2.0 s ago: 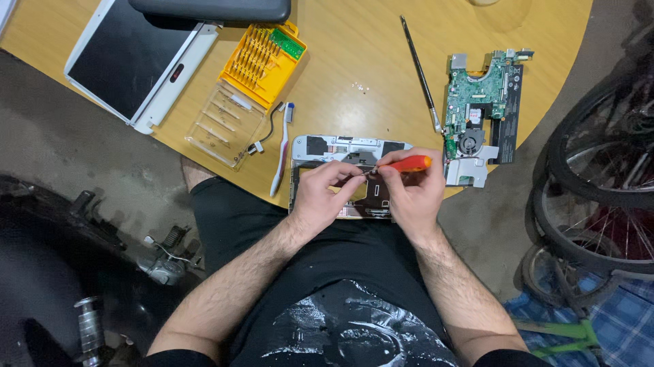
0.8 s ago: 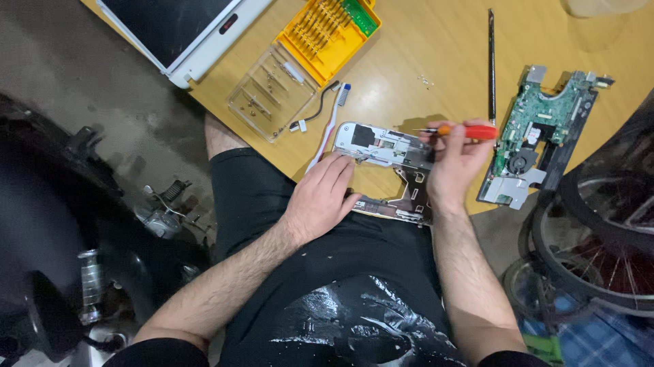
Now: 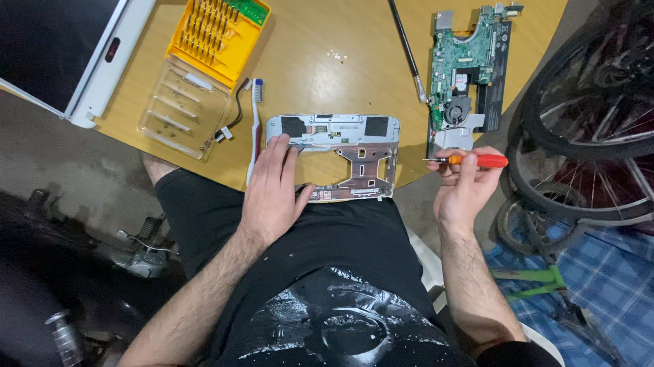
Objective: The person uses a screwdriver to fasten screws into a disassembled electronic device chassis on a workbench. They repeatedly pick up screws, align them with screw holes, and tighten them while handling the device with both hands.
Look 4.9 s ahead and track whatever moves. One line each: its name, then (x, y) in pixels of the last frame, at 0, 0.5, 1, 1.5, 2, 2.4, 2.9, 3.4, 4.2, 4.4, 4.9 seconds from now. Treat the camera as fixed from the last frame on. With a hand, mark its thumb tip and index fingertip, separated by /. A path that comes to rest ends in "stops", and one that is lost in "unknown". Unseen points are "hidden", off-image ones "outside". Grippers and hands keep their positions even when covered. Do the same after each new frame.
orange-red screwdriver: (472, 160) (462, 158) (420, 145) (403, 114) (372, 115) (347, 109) (341, 110) (339, 112) (327, 117) (320, 117) (317, 118)
tiny silver screw: (424, 160) (417, 159) (375, 154) (358, 125) hidden hidden hidden hidden hidden hidden hidden
left hand: (314, 180)/(295, 147) (315, 183)/(294, 150) (308, 183)/(286, 152) (301, 189)/(284, 154) (307, 182)/(286, 145) (315, 160)/(308, 129) (315, 158)/(308, 129) (326, 154)/(310, 122) stops
right hand: (475, 153)/(481, 150) (465, 152)/(471, 148) (418, 139)/(427, 134) (397, 107)/(407, 103) (359, 111)/(375, 103) (329, 110)/(342, 102) (324, 112)/(340, 104) (320, 113)/(337, 105) (313, 121)/(319, 108) (325, 122)/(324, 111) (325, 120)/(332, 115)

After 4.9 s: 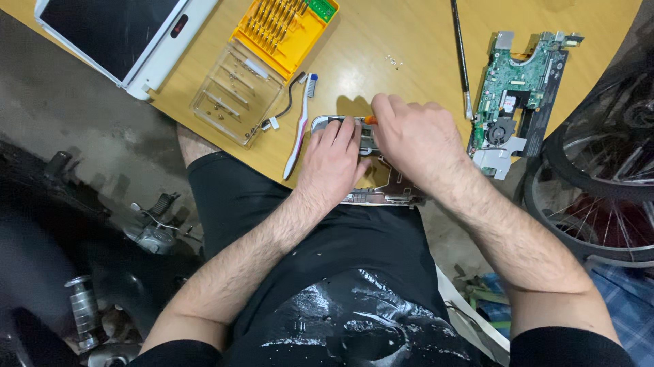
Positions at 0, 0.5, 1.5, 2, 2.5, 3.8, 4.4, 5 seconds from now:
orange-red screwdriver: (371, 120) (370, 119) (370, 117) (371, 116) (376, 119) hidden hidden (439, 100)
right hand: (378, 123)/(387, 120) (373, 117)/(392, 120) (375, 117)/(395, 116) (372, 122)/(381, 111) (364, 121)/(391, 117) (365, 118)/(374, 115) (368, 114)/(366, 114) (442, 100)/(444, 93)

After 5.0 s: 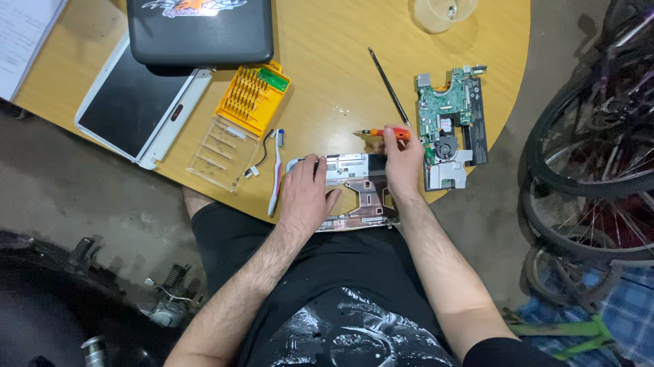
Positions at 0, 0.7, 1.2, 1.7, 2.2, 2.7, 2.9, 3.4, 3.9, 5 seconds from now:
orange-red screwdriver: (385, 133) (373, 123) (374, 124) (349, 156) (324, 164) (322, 166) (322, 166) (323, 165) (321, 166) (290, 179)
tiny silver screw: hidden (346, 115) (344, 117) (314, 168) (293, 179) (295, 179) (294, 180) (294, 178) hidden hidden
left hand: (338, 191)/(323, 159) (336, 191)/(322, 160) (333, 192)/(320, 163) (306, 213)/(293, 191) (311, 213)/(292, 187) (310, 210)/(292, 184) (312, 209)/(293, 183) (316, 209)/(293, 182) stops
right hand: (387, 132)/(388, 126) (373, 119)/(378, 117) (374, 120)/(382, 116) (349, 152)/(358, 142) (311, 168)/(327, 156) (310, 169)/(324, 158) (310, 169)/(324, 158) (311, 167)/(326, 156) (310, 169)/(323, 158) (305, 183)/(303, 175)

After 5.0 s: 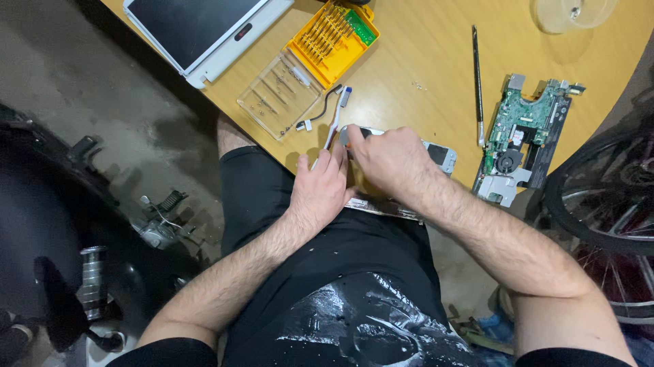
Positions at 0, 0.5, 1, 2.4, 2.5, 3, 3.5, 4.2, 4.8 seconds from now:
orange-red screwdriver: (348, 145) (350, 148) (350, 146) (353, 145) (353, 143) (350, 147) (397, 133) (459, 114) (458, 113)
right hand: (363, 154)/(363, 145) (356, 146)/(372, 149) (357, 158)/(364, 149) (350, 140)/(368, 140) (359, 147)/(364, 136) (360, 150)/(358, 141) (358, 149)/(354, 145) (459, 114)/(467, 109) (463, 111)/(468, 106)

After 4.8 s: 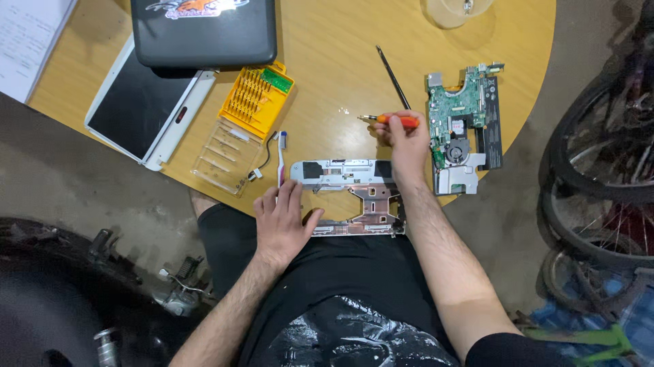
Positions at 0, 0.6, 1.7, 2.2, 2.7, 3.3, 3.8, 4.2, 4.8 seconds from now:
orange-red screwdriver: (393, 120) (400, 169) (358, 169) stops
tiny silver screw: (359, 117) (361, 170) (326, 183) (326, 180) stops
left hand: (322, 208)/(298, 186) (340, 211)/(330, 204) (330, 200)/(325, 182) stops
right hand: (396, 117)/(400, 112) (396, 164)/(407, 158) (347, 171)/(357, 161) stops

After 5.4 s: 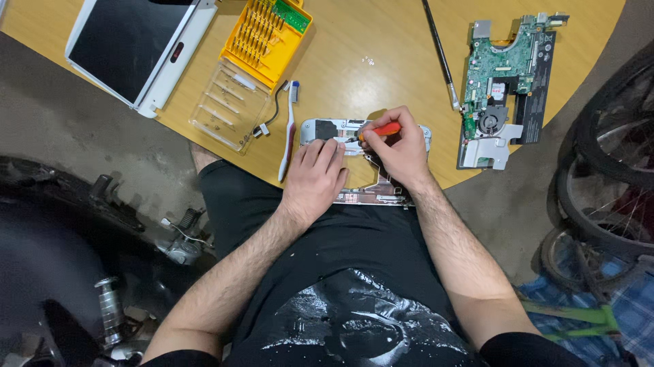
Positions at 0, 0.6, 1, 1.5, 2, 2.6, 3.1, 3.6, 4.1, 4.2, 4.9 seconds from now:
orange-red screwdriver: (377, 131) (379, 130) (379, 130) (378, 133) (364, 144) (355, 146) (348, 147) (347, 145) (345, 142) (343, 142) hidden
right hand: (366, 131)/(379, 122) (368, 131)/(381, 122) (367, 131)/(380, 122) (365, 134)/(379, 127) (359, 149)/(356, 139) (343, 149)/(342, 142) (363, 156)/(368, 149) (353, 146)/(356, 142) (350, 141)/(360, 132) (357, 143)/(362, 138) (351, 143)/(352, 135)

